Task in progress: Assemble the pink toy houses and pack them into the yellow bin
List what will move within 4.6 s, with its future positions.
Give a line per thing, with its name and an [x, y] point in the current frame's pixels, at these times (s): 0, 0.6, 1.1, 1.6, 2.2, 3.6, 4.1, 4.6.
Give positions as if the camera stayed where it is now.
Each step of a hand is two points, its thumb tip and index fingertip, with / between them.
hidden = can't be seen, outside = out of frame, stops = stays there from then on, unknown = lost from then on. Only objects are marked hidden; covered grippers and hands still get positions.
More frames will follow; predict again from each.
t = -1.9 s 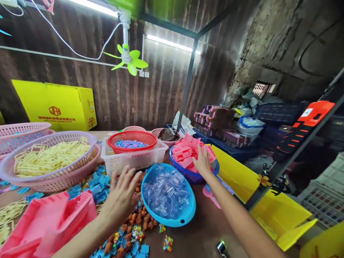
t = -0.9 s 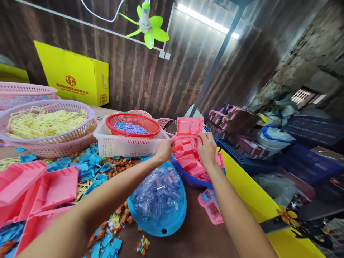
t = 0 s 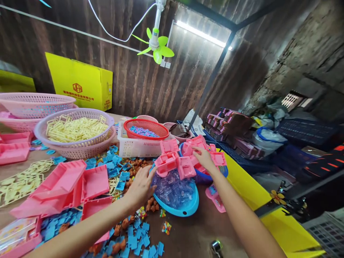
plain pink toy house half: [97, 214] [97, 214] [97, 214] [101, 213] outside outside outside outside
left hand: [152, 185]/[158, 168] outside [83, 242]/[87, 226] [77, 223]/[85, 198] outside outside unknown
right hand: [193, 152]/[190, 148] outside outside outside outside unknown

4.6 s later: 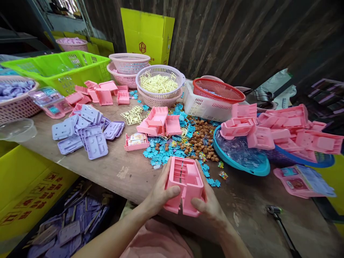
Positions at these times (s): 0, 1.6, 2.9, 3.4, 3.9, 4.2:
pink toy house half with molded interior: hidden [184, 187] [185, 186] [176, 200] [184, 206] [187, 204]
plain pink toy house half: [176, 183] [186, 168] [183, 170] [176, 180] [181, 184] [182, 179]

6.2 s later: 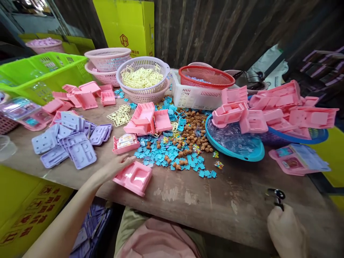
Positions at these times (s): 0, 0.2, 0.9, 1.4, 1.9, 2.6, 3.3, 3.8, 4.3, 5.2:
pink toy house half with molded interior: hidden [137, 176] [141, 177] [142, 176] [141, 177] [127, 188] [137, 182] [137, 182] [135, 183] [172, 175]
plain pink toy house half: hidden [135, 187] [138, 189] [139, 189] [139, 190] [124, 203] [129, 191] [129, 190] [121, 188] [163, 178]
ratchet wrench with black handle: [281, 210] [214, 203] [171, 188] [164, 193] [163, 204] [182, 193] [179, 190] [176, 188] [200, 177] [219, 217]
right hand: [275, 204]/[270, 202] [206, 192]/[199, 185] [161, 176]/[153, 168] [158, 182]/[150, 172] [153, 193]/[144, 185] [167, 182]/[163, 176] [160, 182]/[157, 183] [155, 180]/[154, 185] [182, 167]/[180, 171] [166, 201]/[182, 170]

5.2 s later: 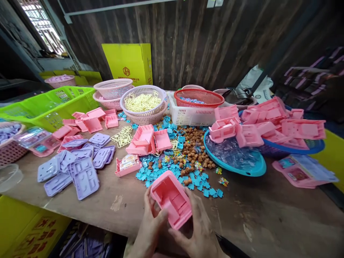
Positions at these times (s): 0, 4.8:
pink toy house half with molded interior: [175, 198] [116, 191]
plain pink toy house half: [166, 201] [110, 199]
plain pink toy house half: [144, 136] [150, 203]
left hand: [162, 203]/[151, 183] [154, 229]/[150, 170]

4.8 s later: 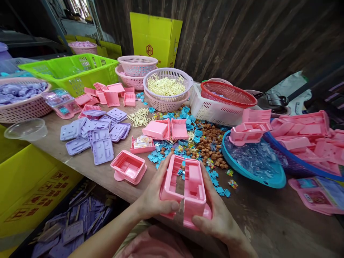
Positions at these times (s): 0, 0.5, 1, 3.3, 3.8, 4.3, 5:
pink toy house half with molded interior: hidden [196, 195] [196, 189] [223, 220] [225, 231] [206, 227] [200, 216]
plain pink toy house half: [172, 184] [173, 186] hidden [216, 190] [219, 199] [197, 198] [202, 192]

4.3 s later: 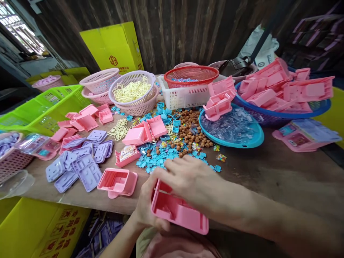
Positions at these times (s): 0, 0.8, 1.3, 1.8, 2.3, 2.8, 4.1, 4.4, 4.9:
pink toy house half with molded interior: [180, 214] [167, 207] [170, 207] [168, 193] [172, 194] [173, 193] [164, 195] [165, 198] [169, 198]
plain pink toy house half: [169, 190] [168, 183] [170, 182] [165, 206] [170, 208] [172, 208] [159, 206] [159, 206] [154, 202]
ratchet wrench with black handle: [225, 217] [225, 217] [225, 217] [221, 208] [219, 207] [216, 221] [210, 207] [206, 207] [230, 193]
left hand: [169, 236]/[169, 178] [158, 236]/[158, 174] [160, 221]/[160, 177] [164, 174]/[156, 189] [164, 182]/[158, 181] [163, 183]/[159, 185] [158, 208]/[161, 172] [157, 209]/[161, 175] [158, 215]/[152, 179]
right hand: [168, 180]/[161, 176] [175, 198]/[162, 153] [176, 233]/[182, 167] [212, 199]/[210, 204] [211, 202]/[200, 193] [212, 214]/[196, 201] [197, 203]/[185, 192] [195, 204]/[183, 194] [219, 188]/[210, 182]

